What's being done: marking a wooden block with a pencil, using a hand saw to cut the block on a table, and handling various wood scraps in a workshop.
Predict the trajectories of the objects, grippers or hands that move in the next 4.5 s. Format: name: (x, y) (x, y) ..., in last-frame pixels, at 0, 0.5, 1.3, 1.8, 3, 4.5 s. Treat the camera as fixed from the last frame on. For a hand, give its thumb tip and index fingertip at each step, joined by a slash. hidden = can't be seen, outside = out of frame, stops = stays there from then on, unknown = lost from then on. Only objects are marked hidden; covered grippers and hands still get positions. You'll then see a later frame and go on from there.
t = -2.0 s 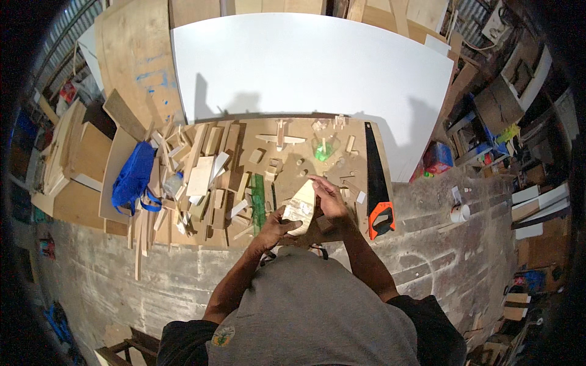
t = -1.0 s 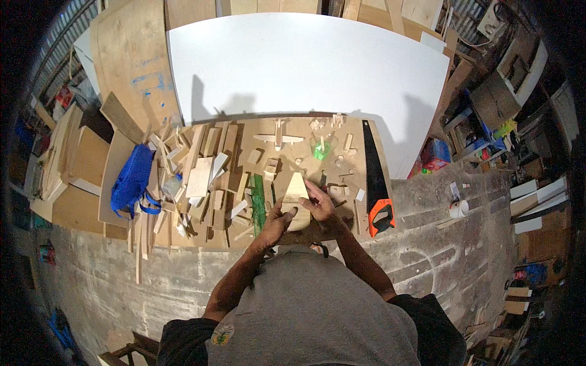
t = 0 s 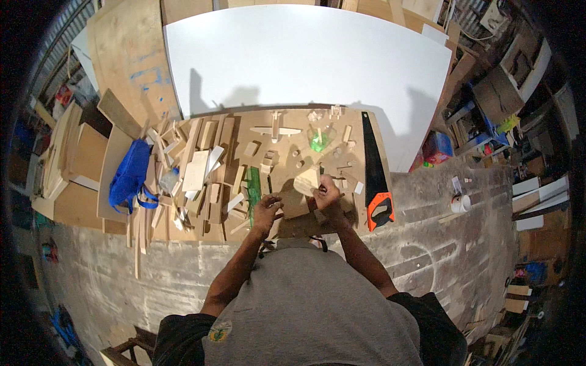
tapered wooden boat model: (308, 181) (311, 178) (296, 198) (298, 200) (291, 198) (293, 202)
left hand: (280, 203)/(280, 196) (269, 203)/(270, 199) (290, 209)/(286, 204) (276, 208)/(267, 206) (266, 208)/(257, 210) (277, 175)/(263, 164)
right hand: (313, 188)/(316, 180) (317, 184)/(320, 177) (303, 201)/(305, 193) (305, 201)/(308, 193) (287, 217)/(298, 190) (319, 223)/(322, 221)

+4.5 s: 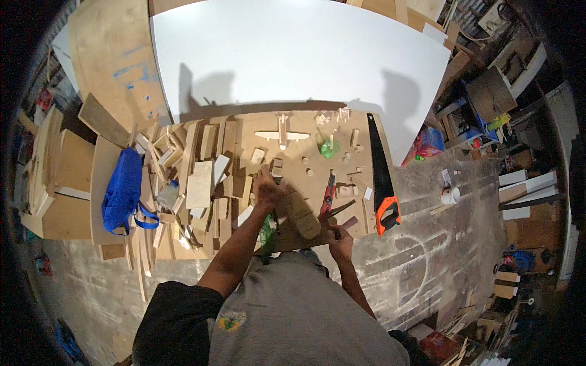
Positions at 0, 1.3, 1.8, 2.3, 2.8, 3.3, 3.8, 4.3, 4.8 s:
short wooden stick: (246, 190) (246, 190) (246, 190) (246, 190) (246, 190) (245, 198) (263, 209) (265, 215) (258, 233)
left hand: (284, 182)/(268, 170) (280, 178)/(259, 164) (290, 181)/(266, 167) (268, 235)/(255, 228) (249, 210)/(245, 200) (245, 210)/(239, 205) (250, 216)/(250, 208) (215, 204)/(204, 200) (199, 196)/(189, 193)
right hand: (330, 231)/(332, 227) (333, 216)/(335, 212) (333, 220)/(335, 216) (307, 221)/(313, 206) (297, 225)/(309, 206) (299, 225)/(307, 209) (295, 232)/(309, 209) (270, 225)/(270, 216) (288, 221)/(299, 205)

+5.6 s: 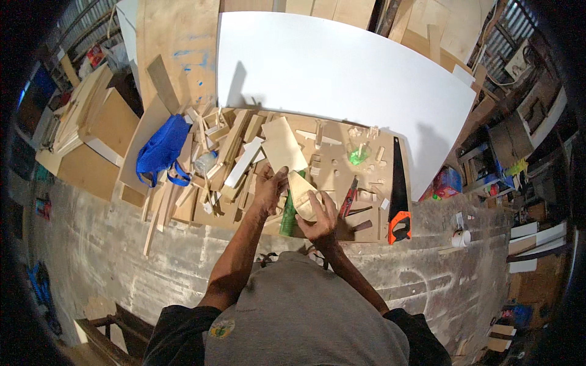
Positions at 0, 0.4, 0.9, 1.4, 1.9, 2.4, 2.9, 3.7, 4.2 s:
tapered wooden boat model: (303, 196) (310, 199) (306, 207) (311, 208) (318, 207) (320, 205) (325, 206) (323, 206) (322, 198)
rectangular plywood piece: (284, 146) (290, 147) (290, 155) (299, 159) (309, 159) (308, 160) (315, 161) (289, 178) (268, 188)
left hand: (285, 169)/(282, 164) (293, 172)/(290, 162) (294, 181)/(294, 180) (298, 182)/(299, 182) (308, 185)/(306, 182) (309, 182)/(308, 184) (312, 184)/(312, 186) (278, 190)/(280, 193) (263, 201)/(262, 198)
right hand: (301, 215)/(312, 193) (304, 218)/(317, 196) (297, 224)/(314, 203) (299, 229)/(319, 207) (303, 227)/(322, 206) (308, 224)/(326, 205) (310, 231)/(326, 211) (312, 220)/(327, 206) (379, 213)/(379, 210)

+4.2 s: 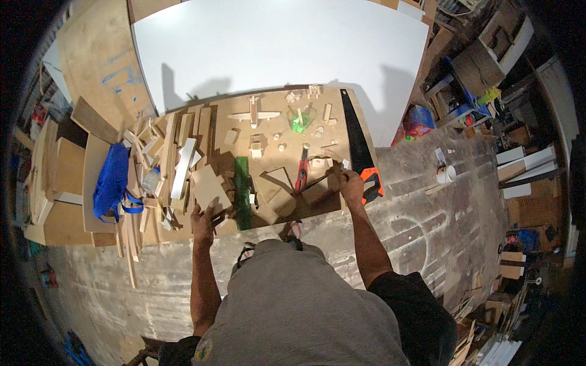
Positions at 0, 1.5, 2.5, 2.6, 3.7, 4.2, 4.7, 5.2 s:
rectangular plywood piece: (210, 189) (188, 206) (194, 181) (196, 179) (187, 178) (188, 179) stops
dark marking pencil: hidden (258, 168) (259, 180) (258, 179) (196, 180) stops
left hand: (210, 203)/(211, 198) (186, 221)/(190, 216) (195, 198)/(192, 187) (196, 197)/(193, 186) (189, 198)/(183, 186) (191, 198)/(180, 187) stops
right hand: (341, 177)/(340, 173) (253, 166)/(258, 165) (245, 172)/(238, 185) (244, 173)/(239, 184) (190, 183)/(191, 179) (189, 185)/(191, 181) stops

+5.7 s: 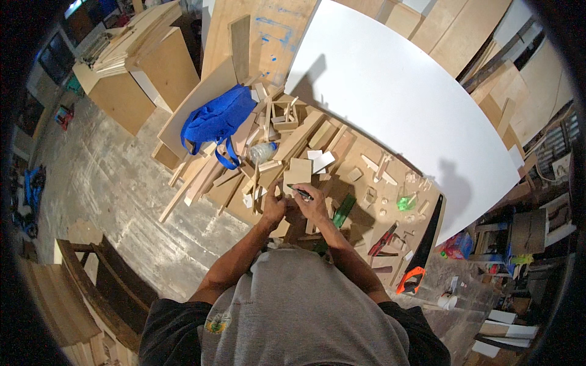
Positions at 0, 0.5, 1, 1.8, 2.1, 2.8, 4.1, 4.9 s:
dark marking pencil: (301, 192) (303, 189) (305, 184) (316, 193) (313, 194) (314, 194) (319, 188) (319, 187)
right hand: (295, 193)/(295, 187) (297, 188)/(298, 183) (300, 182)/(300, 178) (309, 192)/(309, 188) (306, 193)/(306, 189) (308, 193)/(308, 188) (312, 187)/(312, 182) (312, 185)/(314, 181)

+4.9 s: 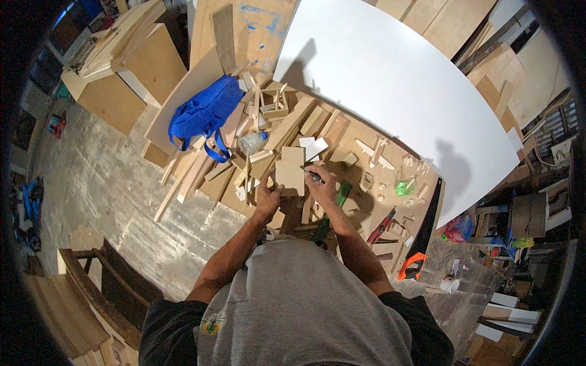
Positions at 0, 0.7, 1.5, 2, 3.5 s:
dark marking pencil: (313, 175) (316, 177) (315, 174) (305, 177) (300, 172)
right hand: (306, 173)/(308, 168) (308, 175)/(309, 170) (308, 173)/(309, 167) (300, 178)/(299, 171) (293, 171)/(292, 165)

